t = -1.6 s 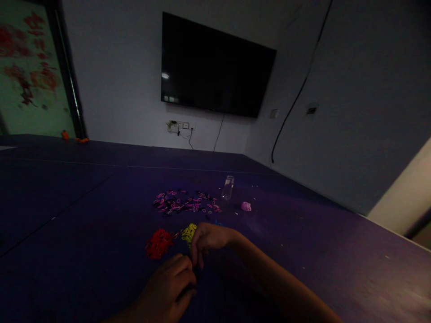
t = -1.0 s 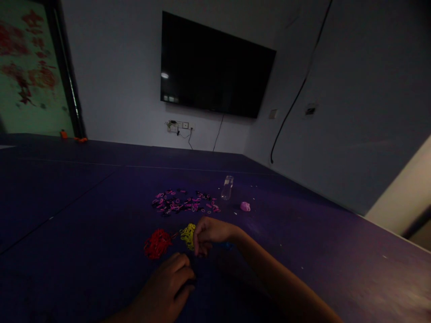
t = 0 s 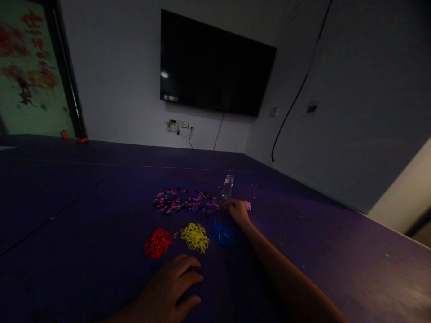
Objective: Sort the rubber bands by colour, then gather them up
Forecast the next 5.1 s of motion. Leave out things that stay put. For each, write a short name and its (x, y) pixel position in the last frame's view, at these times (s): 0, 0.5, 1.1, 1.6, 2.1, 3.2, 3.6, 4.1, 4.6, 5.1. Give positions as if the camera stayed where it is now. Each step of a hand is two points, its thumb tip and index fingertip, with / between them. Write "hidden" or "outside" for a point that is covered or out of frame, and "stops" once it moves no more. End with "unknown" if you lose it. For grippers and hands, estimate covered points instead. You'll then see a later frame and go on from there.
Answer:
left hand: (197, 301)/(207, 286) (195, 303)/(211, 288) (195, 303)/(211, 290) (197, 303)/(212, 291) (196, 297)/(209, 287) (200, 305)/(193, 314) (196, 294)/(186, 308) (199, 303)/(206, 277) (196, 301)/(212, 291) (197, 305)/(212, 291)
right hand: (230, 206)/(222, 207) (220, 211)/(215, 211) (217, 209)/(216, 211) (209, 212)/(208, 213) (208, 217)/(208, 217) (198, 253)/(197, 253) (198, 275)/(197, 278) (202, 241)/(211, 255) (231, 206)/(229, 216) (215, 198)/(214, 198)

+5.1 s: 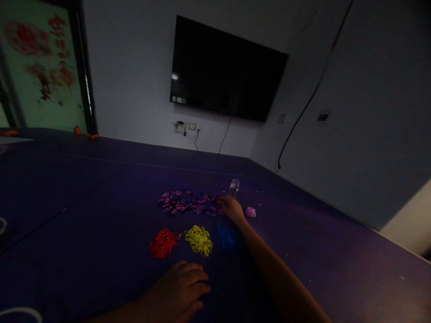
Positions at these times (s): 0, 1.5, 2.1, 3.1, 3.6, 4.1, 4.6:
small clear plastic container: (234, 188) (239, 190) (246, 189) (243, 191) stops
right hand: (220, 202)/(218, 202) (237, 197)/(236, 192) (237, 194)/(237, 192) (215, 209)/(211, 205) stops

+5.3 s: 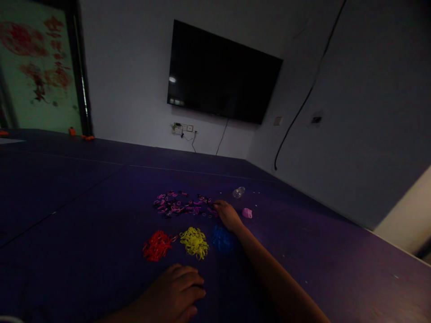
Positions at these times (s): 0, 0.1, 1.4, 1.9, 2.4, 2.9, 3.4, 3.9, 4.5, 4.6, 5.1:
left hand: (192, 312)/(207, 299) (192, 314)/(208, 300) (193, 318)/(201, 282) unknown
right hand: (216, 205)/(211, 205) (217, 203)/(213, 204) (212, 270)/(207, 283) (202, 275)/(206, 291) (227, 220)/(220, 225) (214, 200)/(207, 200) (209, 204)/(204, 202) (209, 204)/(205, 203) (207, 206)/(206, 207) (207, 206)/(206, 208) (206, 210)/(202, 207)

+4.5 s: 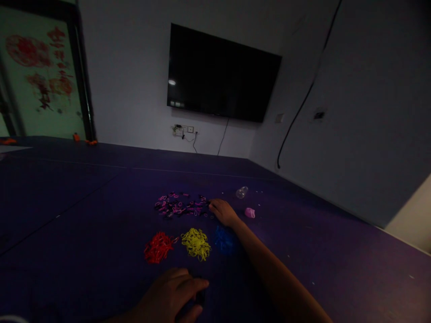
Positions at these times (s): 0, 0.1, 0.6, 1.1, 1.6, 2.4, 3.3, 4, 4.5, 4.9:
left hand: (196, 311)/(211, 288) (196, 313)/(211, 289) (198, 307)/(206, 295) (194, 307)/(208, 285) (195, 312)/(211, 288) stops

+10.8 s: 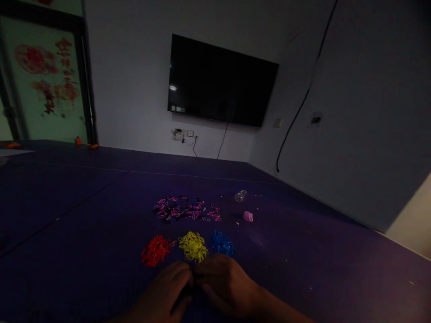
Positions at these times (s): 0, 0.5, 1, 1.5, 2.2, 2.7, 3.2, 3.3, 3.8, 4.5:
left hand: (182, 299)/(195, 292) (183, 300)/(197, 286) (186, 301)/(188, 302) (189, 310)/(192, 309) (190, 314)/(194, 306) (191, 314)/(199, 305) (194, 316)/(197, 304) (193, 317)/(197, 303) (192, 317)/(200, 308) (193, 315)/(201, 306)
right hand: (203, 292)/(193, 294) (217, 271)/(206, 268) (216, 205)/(216, 212) (212, 211)/(212, 215) stops

